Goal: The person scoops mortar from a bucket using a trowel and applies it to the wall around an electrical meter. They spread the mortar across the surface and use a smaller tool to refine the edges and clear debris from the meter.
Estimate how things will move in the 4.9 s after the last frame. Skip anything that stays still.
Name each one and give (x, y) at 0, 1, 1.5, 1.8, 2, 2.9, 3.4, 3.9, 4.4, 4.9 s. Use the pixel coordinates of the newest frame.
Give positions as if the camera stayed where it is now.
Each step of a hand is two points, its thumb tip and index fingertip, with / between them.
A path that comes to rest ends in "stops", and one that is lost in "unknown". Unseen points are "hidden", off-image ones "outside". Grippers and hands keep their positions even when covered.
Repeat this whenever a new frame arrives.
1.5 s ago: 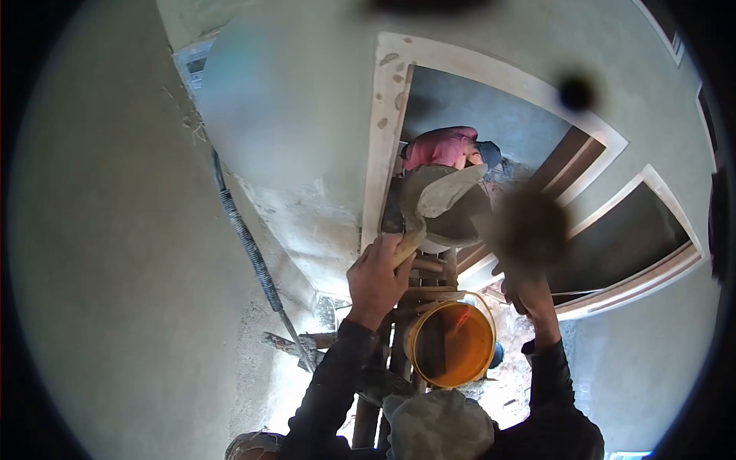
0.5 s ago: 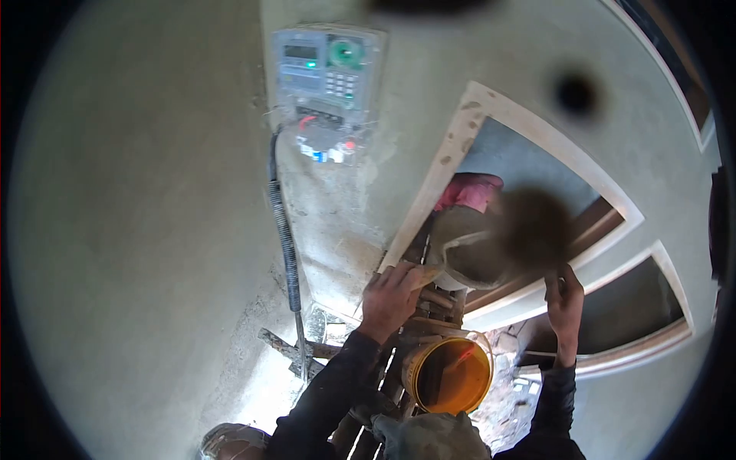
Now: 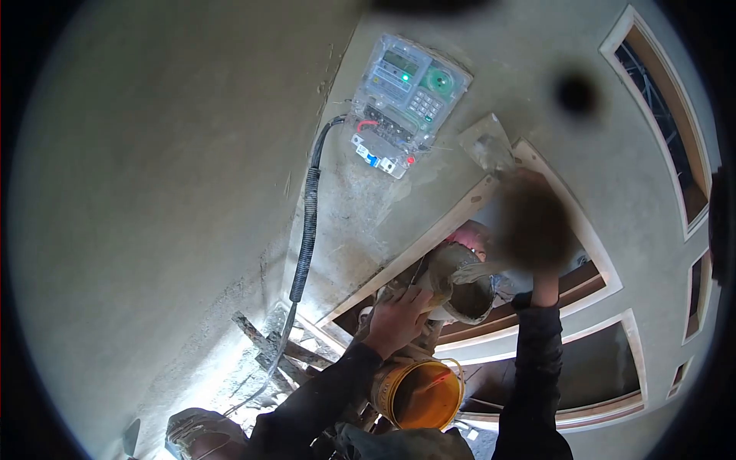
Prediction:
large pointed trowel with wooden handle: (459, 276) (461, 281) (447, 292) (437, 282) (463, 276) (452, 281) (443, 294) (451, 283) stops
small flat putty scraper: (497, 167) (506, 167) (469, 138) (446, 160) (430, 188) (448, 170) (459, 160) (414, 221) (459, 176) (485, 183)
right hand: (514, 188)/(520, 175) (513, 193)/(525, 186) (466, 143)/(472, 147) (440, 166)/(448, 170) (427, 193)/(435, 195) (519, 193)/(527, 184) (454, 162)/(463, 164) (412, 223)/(422, 220) (472, 192)/(475, 177) (498, 205)/(505, 197)

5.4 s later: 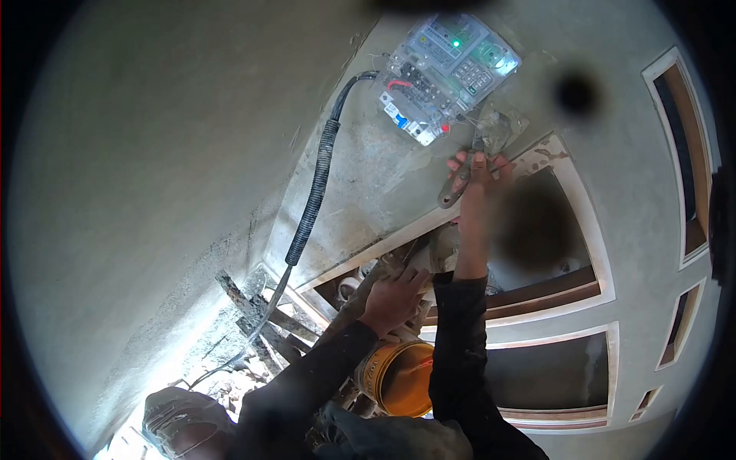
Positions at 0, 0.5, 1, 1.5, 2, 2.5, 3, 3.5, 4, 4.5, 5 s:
large pointed trowel with wooden handle: (440, 267) (452, 259) (455, 259) (461, 254) (452, 254) (464, 247) (427, 262) (358, 267) (340, 269) stops
small flat putty scraper: (481, 145) (425, 200) (507, 295) (479, 289) (488, 305) (481, 282) (494, 299) (463, 234) (388, 138) (414, 166) (382, 136)
left hand: (419, 294)/(425, 272) (412, 291)/(417, 269) (424, 286)/(427, 262) (436, 281)/(426, 258) (427, 272)/(423, 252) (429, 276)/(432, 261) (402, 288)/(418, 276) (338, 303)/(342, 287) (319, 314)/(319, 300) (323, 307)/(319, 295) (323, 305)/(318, 295)
right hand: (476, 150)/(483, 153) (423, 204)/(432, 202) (509, 301)/(509, 296) (484, 298)/(481, 294) (485, 317)/(487, 310) (486, 306)/(490, 295) (495, 307)/(500, 297) (458, 261)/(468, 247) (391, 156)/(401, 146) (417, 177)/(426, 173) (392, 147)/(400, 145)

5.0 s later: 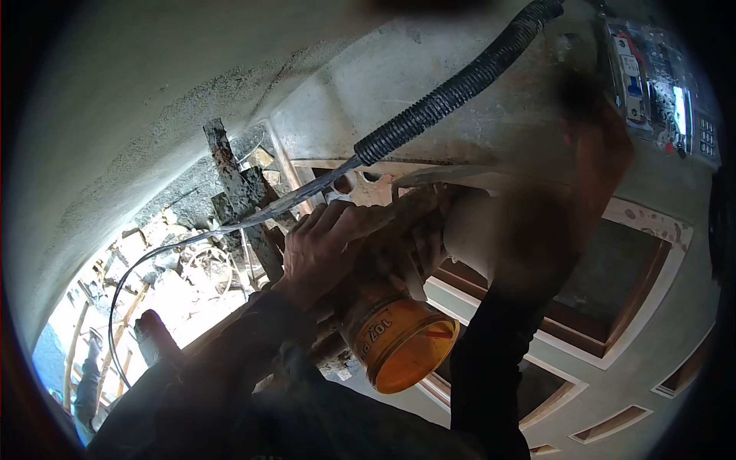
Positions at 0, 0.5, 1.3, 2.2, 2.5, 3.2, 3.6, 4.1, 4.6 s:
large pointed trowel with wooden handle: (407, 182) (413, 186) (434, 181) (464, 214) (470, 211) (477, 227) (460, 211) (450, 180) (455, 192)
small flat putty scraper: (570, 69) (585, 144) (571, 227) (508, 245) (511, 247) (501, 260) (475, 240) (493, 243) (477, 229)
left hand: (360, 229)/(361, 215) (364, 230)/(368, 216) (390, 227)/(389, 209) (409, 253)/(413, 230) (416, 252)/(418, 230) (429, 278)/(419, 253) (408, 278)/(387, 248) (413, 262)/(393, 235) (427, 281)/(406, 252)
right hand: (582, 93)/(580, 95) (588, 168)/(590, 174) (566, 258)/(573, 257) (507, 248)/(515, 234) (512, 260)/(520, 246) (508, 274)/(506, 264) (487, 248)/(475, 246) (493, 283)/(507, 269) (463, 258)/(484, 246)

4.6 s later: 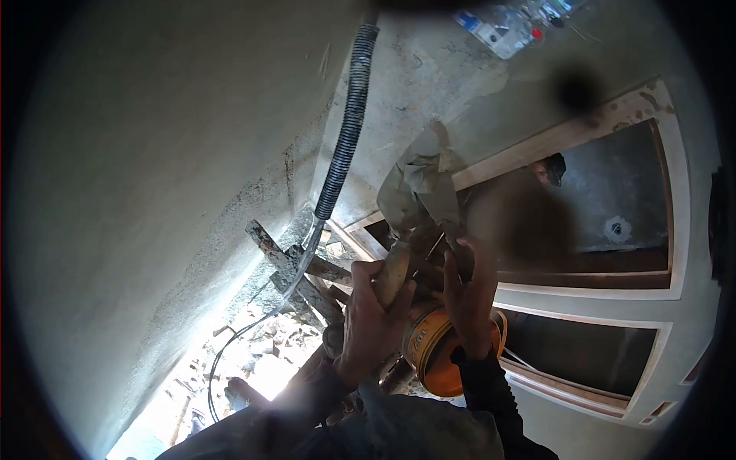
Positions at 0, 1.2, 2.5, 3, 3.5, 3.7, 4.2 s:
large pointed trowel with wooden handle: (400, 207) (375, 205) (389, 197) (400, 205) (389, 200) (382, 198) (377, 196)
small flat putty scraper: (450, 224) (495, 93) hidden (471, 154) (504, 106) (488, 124) (500, 97)
left hand: (409, 282)/(379, 265) (390, 268)/(364, 251) (398, 271)/(372, 252) (402, 284)/(380, 261) (399, 278)/(373, 259) (393, 276)/(367, 258) (389, 271)/(364, 254)
right hand: (451, 253)/(461, 235) (508, 108)/(511, 102) (489, 222)/(494, 206) (473, 194)/(488, 180) (521, 125)/(523, 120) (497, 148)/(505, 144) (511, 109)/(513, 105)

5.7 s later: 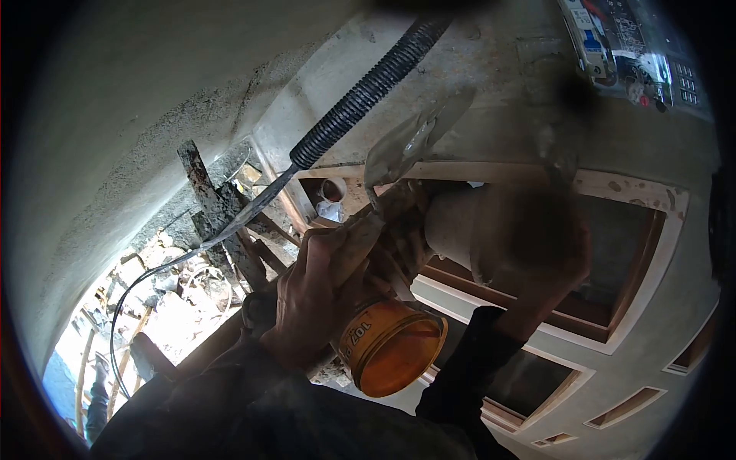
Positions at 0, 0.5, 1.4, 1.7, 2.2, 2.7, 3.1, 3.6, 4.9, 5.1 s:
large pointed trowel with wooden handle: (388, 161) (390, 164) (394, 163) (393, 163) (400, 144) (390, 166) (370, 160) stops
small flat putty scraper: (555, 163) (565, 144) (543, 124) (554, 155) (435, 203) (500, 141) (545, 103) (534, 69) (542, 92) (542, 136)
left hand: (363, 263)/(340, 236) (365, 264)/(342, 234) (368, 263)/(345, 235) (367, 263)/(344, 233) (377, 254)/(352, 222) (362, 262)/(340, 233) (355, 258)/(331, 233) stops
right hand: (565, 207)/(563, 204) (581, 171)/(577, 166) (551, 147)/(548, 146) (561, 192)/(561, 191) (426, 257)/(447, 247) (480, 183)/(502, 179) (555, 129)/(554, 127) (540, 93)/(541, 95) (550, 121)/(553, 128) (555, 164)/(558, 170)

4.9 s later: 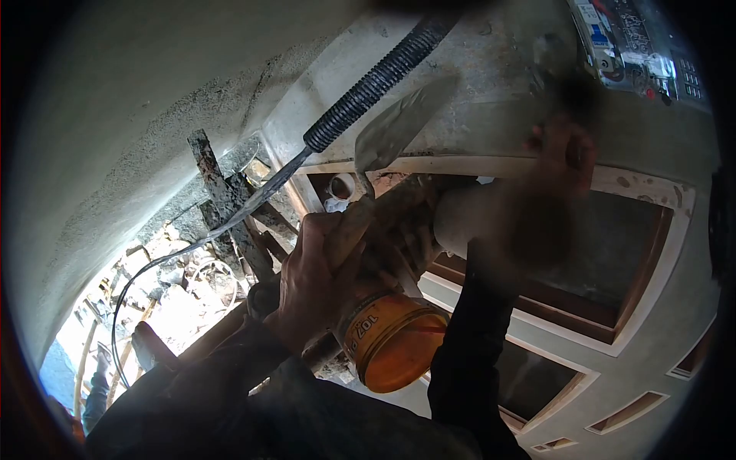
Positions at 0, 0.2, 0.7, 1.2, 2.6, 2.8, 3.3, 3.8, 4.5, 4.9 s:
large pointed trowel with wooden handle: (378, 146) (381, 146) (403, 158) (436, 203) (397, 166) (388, 161) (383, 155) stops
small flat putty scraper: (552, 86) (552, 129) (510, 202) (506, 188) (534, 79) (543, 53) (534, 37) (563, 109) (540, 54) (559, 142)
left hand: (361, 244)/(338, 218) (363, 244)/(340, 216) (379, 256)/(357, 223) (386, 279)/(374, 245) (370, 269)/(346, 235) (367, 262)/(341, 229) (364, 256)/(340, 224) stops
right hand: (559, 114)/(562, 122) (565, 158)/(568, 164) (514, 258)/(524, 245) (514, 236)/(511, 227) (533, 104)/(544, 93) (556, 82)/(555, 71) (545, 62)/(545, 54) (568, 135)/(568, 127) (549, 82)/(547, 77) (559, 173)/(563, 163)

